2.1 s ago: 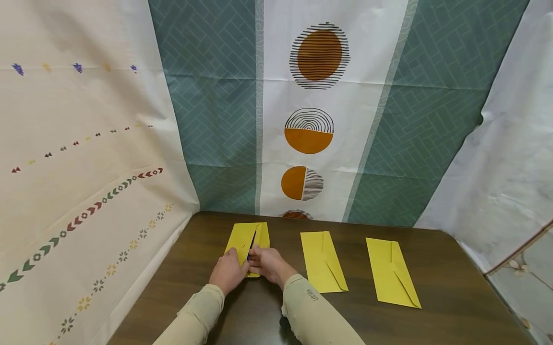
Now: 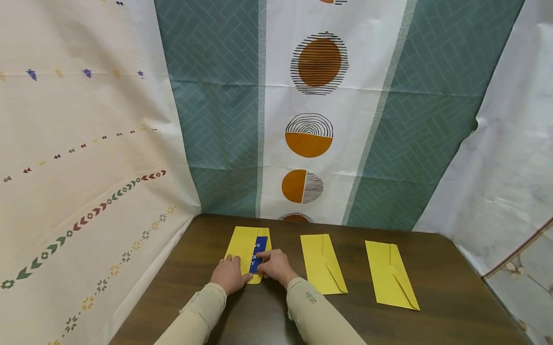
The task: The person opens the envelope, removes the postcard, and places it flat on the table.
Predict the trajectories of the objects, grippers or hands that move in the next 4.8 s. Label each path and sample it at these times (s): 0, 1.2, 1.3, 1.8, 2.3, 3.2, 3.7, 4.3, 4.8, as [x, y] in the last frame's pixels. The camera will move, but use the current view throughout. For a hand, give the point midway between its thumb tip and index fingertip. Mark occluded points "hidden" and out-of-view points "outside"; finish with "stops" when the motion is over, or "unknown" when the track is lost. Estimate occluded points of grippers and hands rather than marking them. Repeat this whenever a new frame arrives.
blue "Have a good day" postcard: [257, 254] [260, 256] [261, 255] [261, 255] [261, 255] [275, 252] [283, 250] [283, 252] [270, 257]
right hand: [255, 263] [263, 261] [263, 261] [264, 254] [266, 253] [281, 251] [289, 250] [289, 253] [275, 256]

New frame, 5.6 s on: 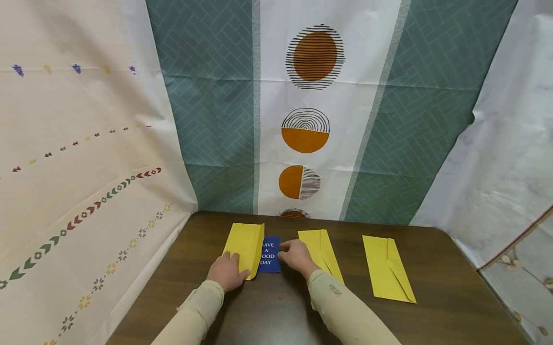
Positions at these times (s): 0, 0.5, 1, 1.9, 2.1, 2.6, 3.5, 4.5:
yellow envelope: [321, 257] [321, 257] [321, 257] [308, 258] [297, 258] stops
left hand: [239, 267] [239, 267] [251, 255] [287, 276] [286, 279] stops
right hand: [276, 251] [304, 249] [341, 256] [314, 261] [302, 263] [298, 264] [314, 256] [317, 269]

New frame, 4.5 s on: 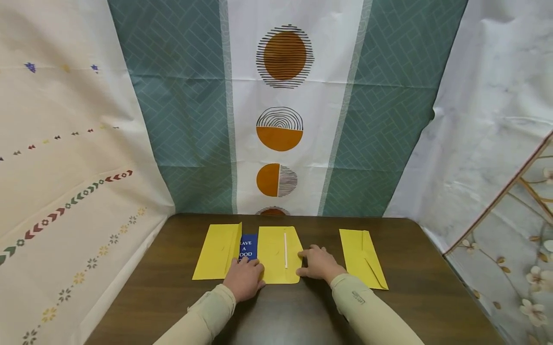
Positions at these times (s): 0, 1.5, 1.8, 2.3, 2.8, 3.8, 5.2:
left hand: [262, 279] [283, 269] [281, 266] [279, 265] [279, 264] [281, 263] [280, 270]
right hand: [296, 265] [296, 265] [296, 264] [293, 259] [291, 248] [284, 254] [295, 254]

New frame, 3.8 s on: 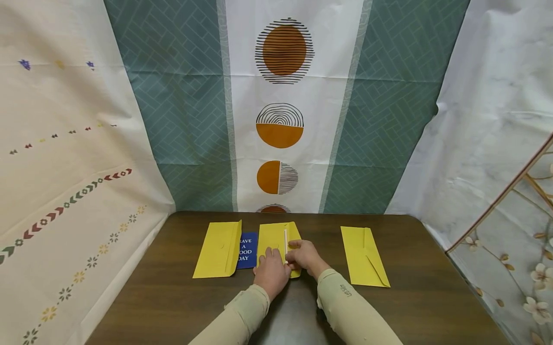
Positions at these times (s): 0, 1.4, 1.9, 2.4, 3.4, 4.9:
white postcard with red design: [286, 244] [291, 247] [300, 248] [314, 248] [308, 249] [307, 250]
left hand: [282, 261] [281, 268] [283, 268] [290, 270] stops
right hand: [285, 251] [296, 252] [310, 254] [324, 254] [315, 256] [314, 254]

